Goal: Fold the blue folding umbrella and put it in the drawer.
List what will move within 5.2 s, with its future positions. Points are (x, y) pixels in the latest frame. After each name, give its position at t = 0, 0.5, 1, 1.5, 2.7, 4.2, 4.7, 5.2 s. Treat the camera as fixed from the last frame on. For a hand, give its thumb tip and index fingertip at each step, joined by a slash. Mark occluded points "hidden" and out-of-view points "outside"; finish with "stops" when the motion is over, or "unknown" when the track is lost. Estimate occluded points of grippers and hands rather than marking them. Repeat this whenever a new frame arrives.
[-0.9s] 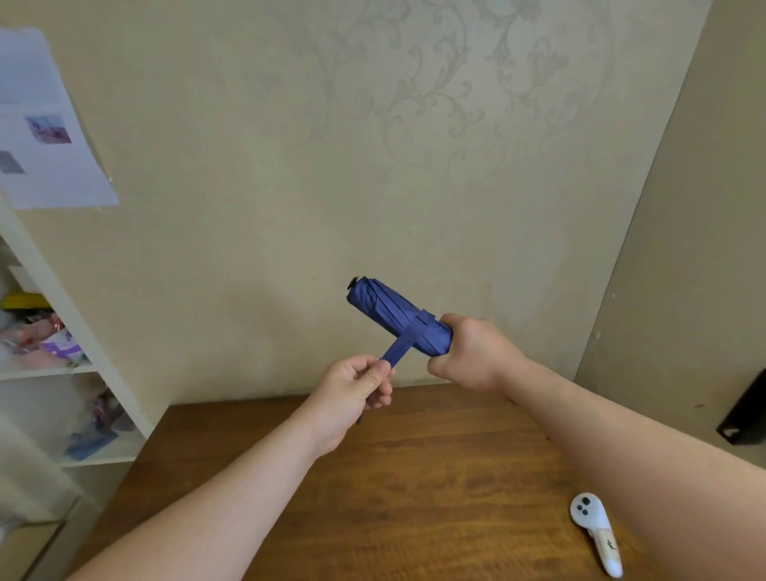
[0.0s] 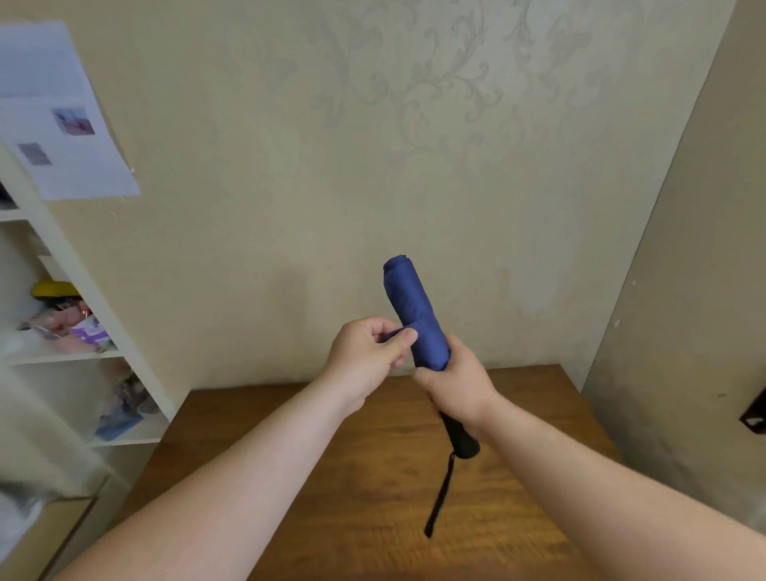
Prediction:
blue folding umbrella: (429, 350) (440, 351) (431, 365) (413, 338) (437, 385) outside outside outside
left hand: (409, 332)/(407, 341) (412, 328)/(414, 322) (427, 330)/(426, 319) (402, 319)/(408, 312) (451, 373)/(458, 344) outside unknown
right hand: (415, 372)/(424, 352) (432, 376)/(424, 375) (422, 371)/(408, 375) (408, 362)/(407, 369) (443, 385)/(445, 399) outside outside outside

